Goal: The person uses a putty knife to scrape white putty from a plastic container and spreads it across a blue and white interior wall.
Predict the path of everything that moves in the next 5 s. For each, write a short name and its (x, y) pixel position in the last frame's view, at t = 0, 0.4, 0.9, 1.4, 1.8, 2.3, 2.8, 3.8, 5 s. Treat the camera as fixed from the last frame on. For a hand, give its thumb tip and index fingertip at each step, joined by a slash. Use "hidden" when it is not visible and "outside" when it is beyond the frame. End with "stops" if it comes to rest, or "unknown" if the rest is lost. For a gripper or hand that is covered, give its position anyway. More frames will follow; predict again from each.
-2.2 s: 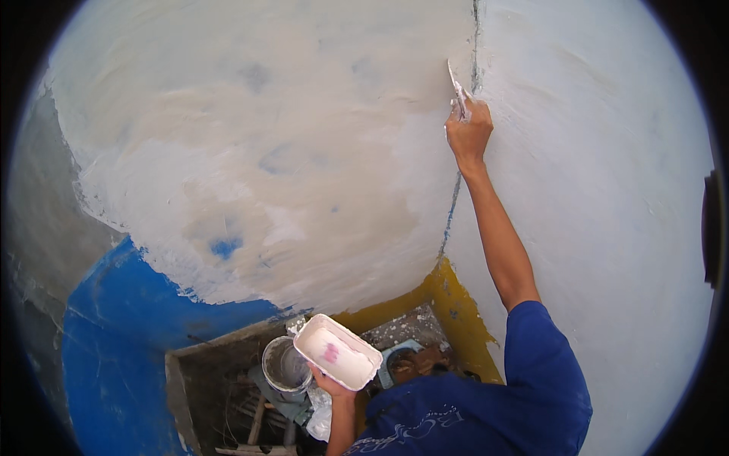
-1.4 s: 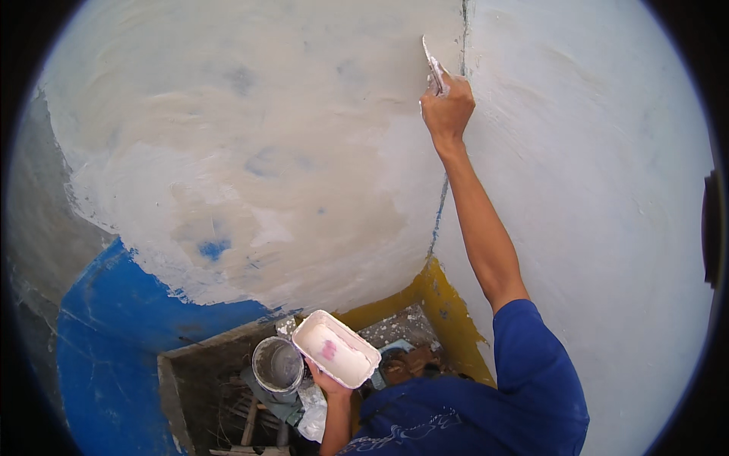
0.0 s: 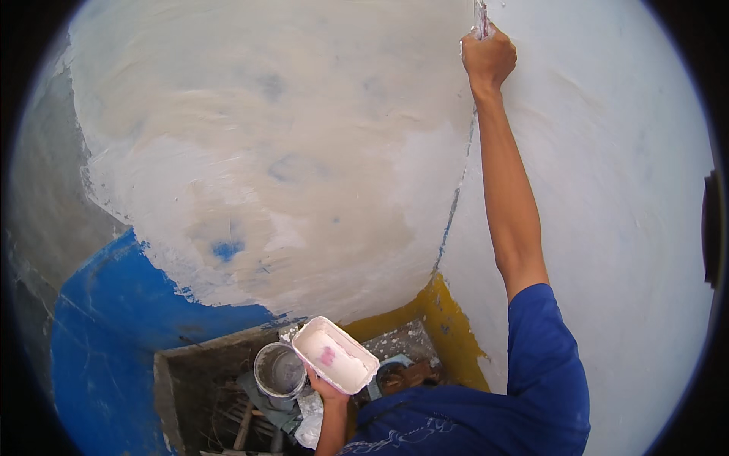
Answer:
red putty knife coated in white putty: (480, 17) (476, 18) (465, 40) (474, 6) (399, 28) (334, 17) (312, 3) (286, 19) (299, 110)
rectangular plastic putty container: (335, 356) (335, 358) (335, 360) (336, 361) (330, 362) (332, 360) (336, 358) (352, 372) (330, 370)
left hand: (303, 364)/(320, 344) (304, 367)/(320, 347) (304, 368)/(320, 348) (303, 371)/(316, 351) (299, 372)/(311, 351) (301, 369)/(315, 348) (304, 370)/(314, 349) (325, 389)/(327, 367) (300, 380)/(311, 358)
right hand: (459, 41)/(461, 38) (461, 37)/(463, 30) (450, 55)/(452, 38) (446, 29)/(448, 15) (405, 46)/(402, 25) (364, 25)/(352, 6) (346, 6)/outside (314, 24)/(296, 17) (334, 110)/(306, 98)

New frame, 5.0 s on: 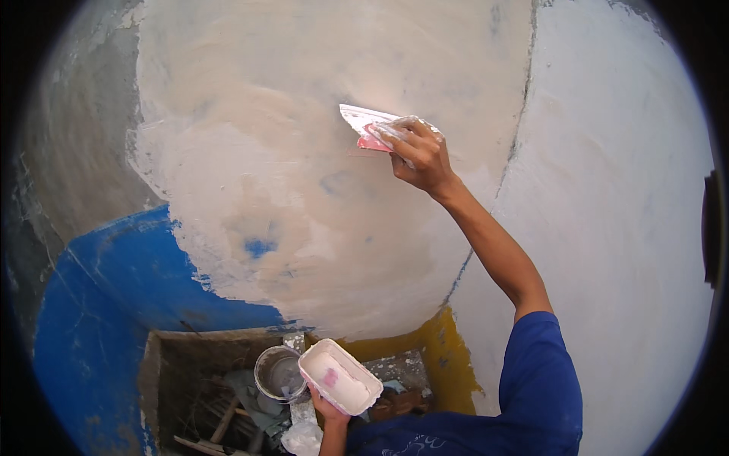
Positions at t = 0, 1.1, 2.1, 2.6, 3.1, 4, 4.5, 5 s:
red putty knife coated in white putty: (376, 128) (392, 259) (372, 357) (397, 355) (450, 257) (478, 203) (473, 195) (459, 206)
rectangular plastic putty container: (339, 377) (345, 375) (368, 357) (389, 356) (369, 361) (353, 360) stops
left hand: (308, 382)/(323, 363) (317, 377)/(332, 358) (336, 358)/(354, 342) (361, 351)/(378, 341) (339, 357)/(356, 344) (322, 360)/(343, 347) (321, 363)/(341, 350) (323, 365)/(340, 353)
right hand: (406, 135)/(386, 119) (403, 266)/(397, 255) (386, 373)/(380, 350) (402, 356)/(399, 352) (463, 272)/(461, 261) (467, 216)/(473, 203) (470, 207)/(476, 194) (459, 225)/(460, 208)

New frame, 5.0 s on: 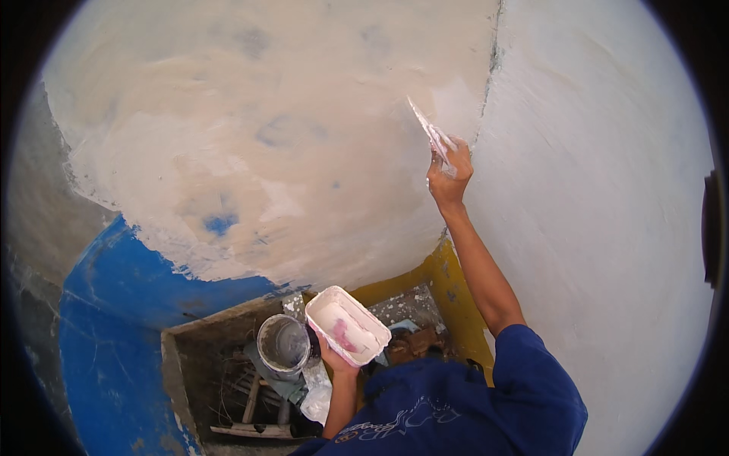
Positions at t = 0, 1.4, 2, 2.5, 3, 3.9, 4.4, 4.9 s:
red putty knife coated in white putty: (431, 132) (422, 151) (430, 139) (465, 115) (401, 145) (467, 113) (478, 109) (458, 111)
right hand: (435, 155)/(433, 134) (431, 169)/(424, 148) (419, 173)/(417, 148) (463, 136)/(464, 110) (407, 176)/(403, 148) (463, 134)/(466, 114) (466, 122)/(471, 107) (458, 127)/(461, 109)

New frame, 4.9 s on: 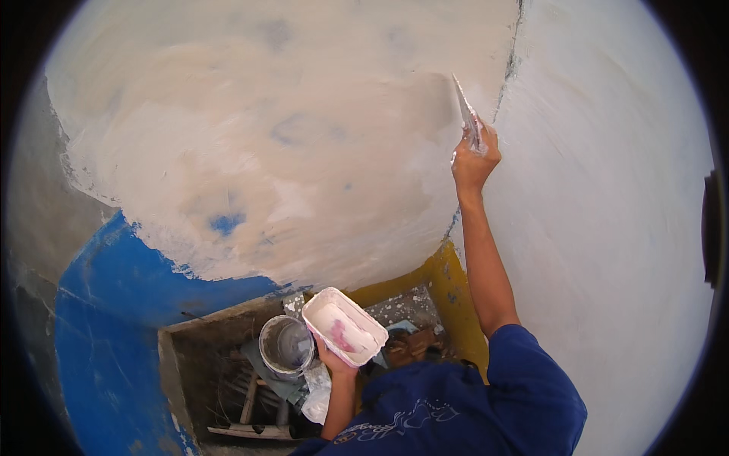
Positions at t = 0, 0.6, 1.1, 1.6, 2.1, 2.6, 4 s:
red putty knife coated in white putty: (468, 114) (383, 139) (416, 145) (372, 162) (376, 164) (398, 145) (444, 124)
right hand: (467, 129)/(471, 112) (385, 178)/(378, 151) (415, 165)/(414, 145) (389, 188)/(381, 165) (398, 183)/(393, 158) (408, 167)/(402, 149) (448, 147)/(445, 124)

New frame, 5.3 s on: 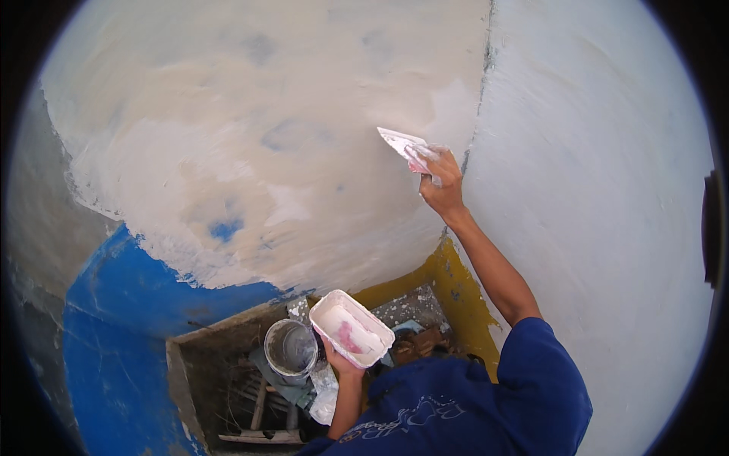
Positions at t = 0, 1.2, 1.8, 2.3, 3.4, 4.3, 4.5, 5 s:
red putty knife coated in white putty: (408, 149) (474, 93) (439, 118) (419, 111) (397, 156) (392, 291) (367, 313) (361, 322)
left hand: (321, 337)/(340, 318) (323, 338)/(341, 319) (326, 335)/(344, 318) (327, 337)/(345, 319) (324, 339)/(344, 320) (312, 331)/(330, 302) (313, 332)/(333, 300) (321, 328)/(336, 303)
right hand: (428, 167)/(415, 147) (472, 123)/(472, 101) (442, 152)/(437, 125) (432, 140)/(421, 115) (410, 181)/(398, 156) (401, 296)/(400, 286) (380, 321)/(377, 305) (368, 335)/(367, 318)

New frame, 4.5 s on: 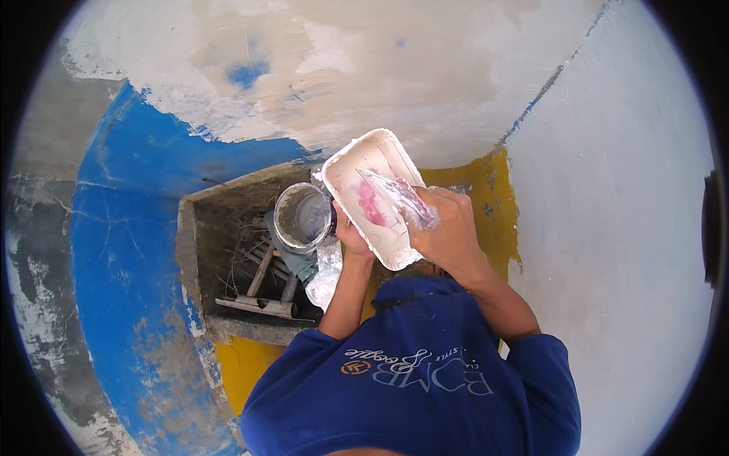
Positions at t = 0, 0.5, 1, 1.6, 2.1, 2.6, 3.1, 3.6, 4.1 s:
red putty knife coated in white putty: (398, 196) (387, 205) (434, 185) (450, 55) (462, 79) (467, 55) (468, 69) (475, 70) (507, 35)
rectangular plastic putty container: (376, 198) (382, 199) (398, 196) (364, 208) stops
left hand: (328, 204)/(361, 171) (338, 201)/(364, 176) (357, 194)/(384, 177) (330, 210)/(353, 193) (332, 213)/(354, 196) (333, 215)/(356, 196) (335, 205)/(359, 189) stops
right hand: (410, 211)/(413, 190) (391, 223)/(395, 202) (452, 182)/(448, 172) (446, 75)/(451, 56) (468, 95)/(470, 76) (476, 71)/(481, 52) (479, 86)/(483, 68) (483, 90)/(487, 70) (512, 53)/(518, 34)

